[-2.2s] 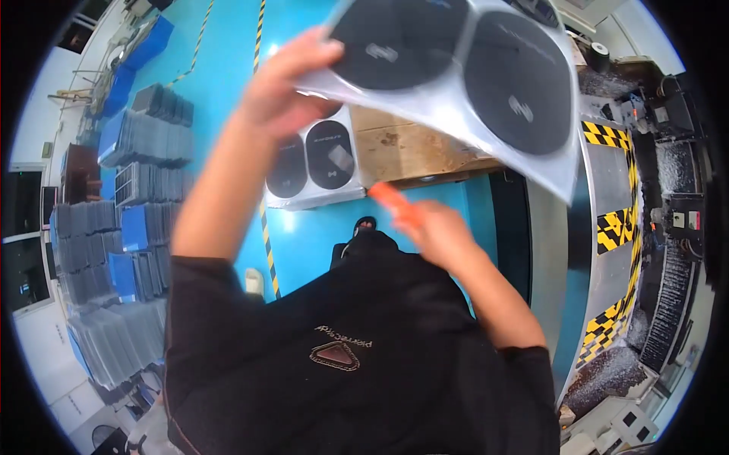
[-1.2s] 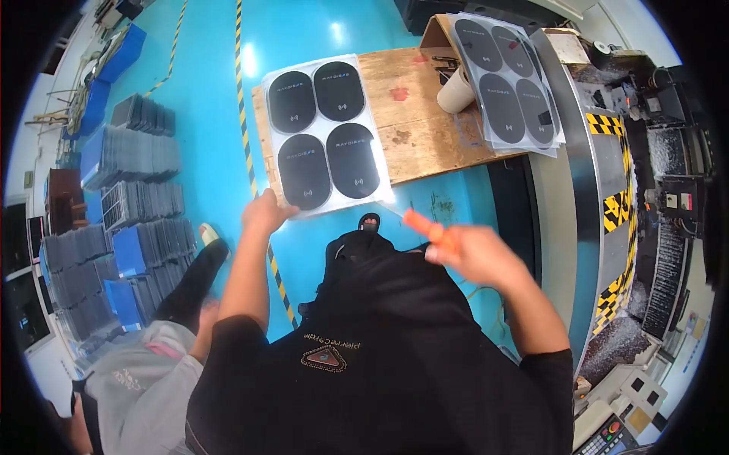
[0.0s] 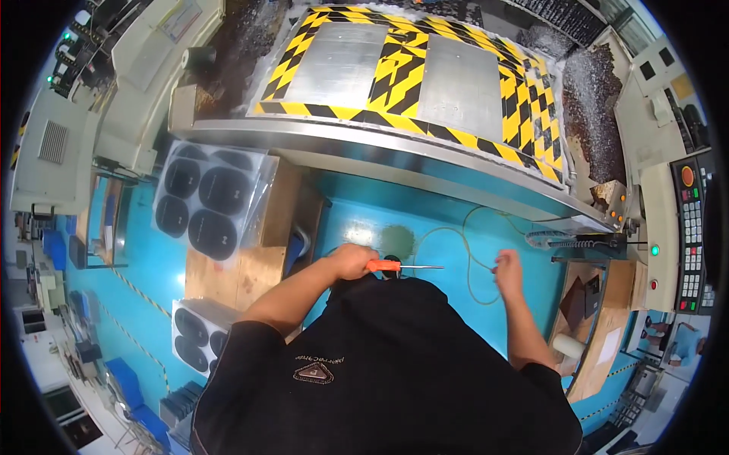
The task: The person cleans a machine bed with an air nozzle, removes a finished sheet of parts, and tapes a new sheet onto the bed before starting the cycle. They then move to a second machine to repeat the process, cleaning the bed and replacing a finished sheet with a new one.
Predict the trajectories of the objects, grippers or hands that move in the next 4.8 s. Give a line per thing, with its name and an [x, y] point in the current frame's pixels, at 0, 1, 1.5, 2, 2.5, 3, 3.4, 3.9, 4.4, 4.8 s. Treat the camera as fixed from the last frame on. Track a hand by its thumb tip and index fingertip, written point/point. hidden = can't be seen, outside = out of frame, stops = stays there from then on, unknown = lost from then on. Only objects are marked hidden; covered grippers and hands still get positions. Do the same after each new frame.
orange air nozzle gun: [383, 265] [324, 109] [398, 122] [488, 149] [471, 118] [470, 67] [508, 134] [426, 121] [407, 47] [370, 39]
left hand: [373, 268]/[375, 261] [279, 150]/[279, 125] [276, 149]/[276, 123] [271, 150]/[274, 125] [271, 152]/[272, 128] [272, 156]/[273, 128] [274, 157]/[274, 129] [280, 158]/[282, 128] stops
right hand: [503, 248]/[500, 254] [325, 118]/[347, 110] [404, 134]/[424, 125] [488, 164]/[509, 163] [461, 125]/[481, 135] [460, 71]/[474, 83] [502, 143]/[517, 152] [434, 137]/[446, 131] [402, 58]/[410, 65] [364, 48]/[372, 59]

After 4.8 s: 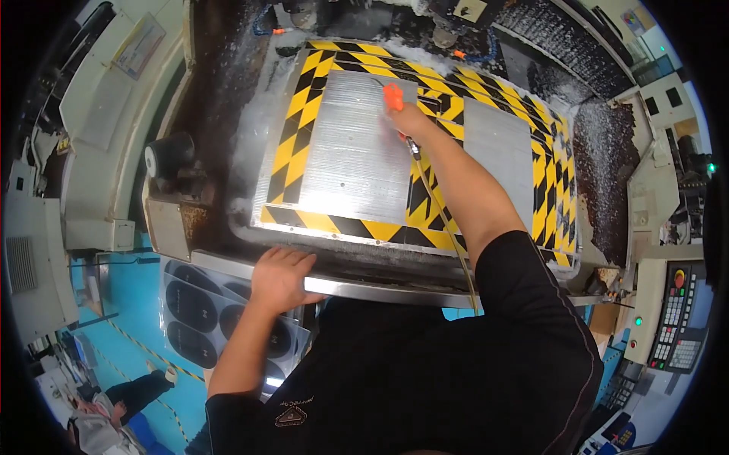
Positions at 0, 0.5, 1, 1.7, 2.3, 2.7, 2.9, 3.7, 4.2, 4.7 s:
orange air nozzle gun: [393, 99] [363, 171] [399, 181] [489, 285] [511, 188] [391, 147] [383, 114] [501, 245] [539, 201] [526, 194]
left hand: [320, 293]/[311, 257] [321, 293]/[313, 257] [321, 291]/[313, 257] [316, 291]/[309, 257] [316, 290]/[308, 257] [316, 290]/[306, 260] [316, 290]/[306, 260] [317, 290]/[308, 260] [325, 289]/[312, 252] [352, 339]/[334, 311]
right hand: [385, 113]/[394, 127] [365, 189]/[376, 178] [400, 190]/[412, 187] [493, 302]/[508, 294] [490, 194]/[487, 215] [394, 160]/[404, 164] [378, 134]/[385, 143] [503, 259]/[508, 260] [529, 208]/[533, 215] [518, 205]/[522, 216]

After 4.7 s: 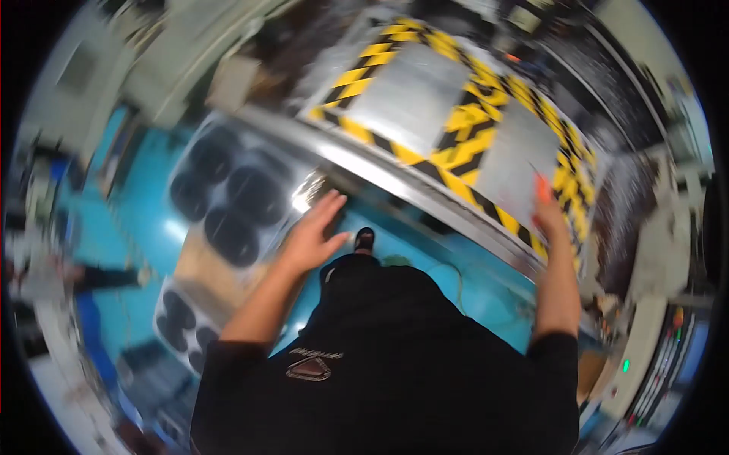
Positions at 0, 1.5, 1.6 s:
orange air nozzle gun: [543, 190] [572, 323] [572, 323]
left hand: [344, 237]/[340, 197] [194, 216]/[200, 209] [188, 221]/[194, 213]
right hand: [534, 193]/[536, 208] [401, 302]/[414, 289] [395, 293]/[407, 277]

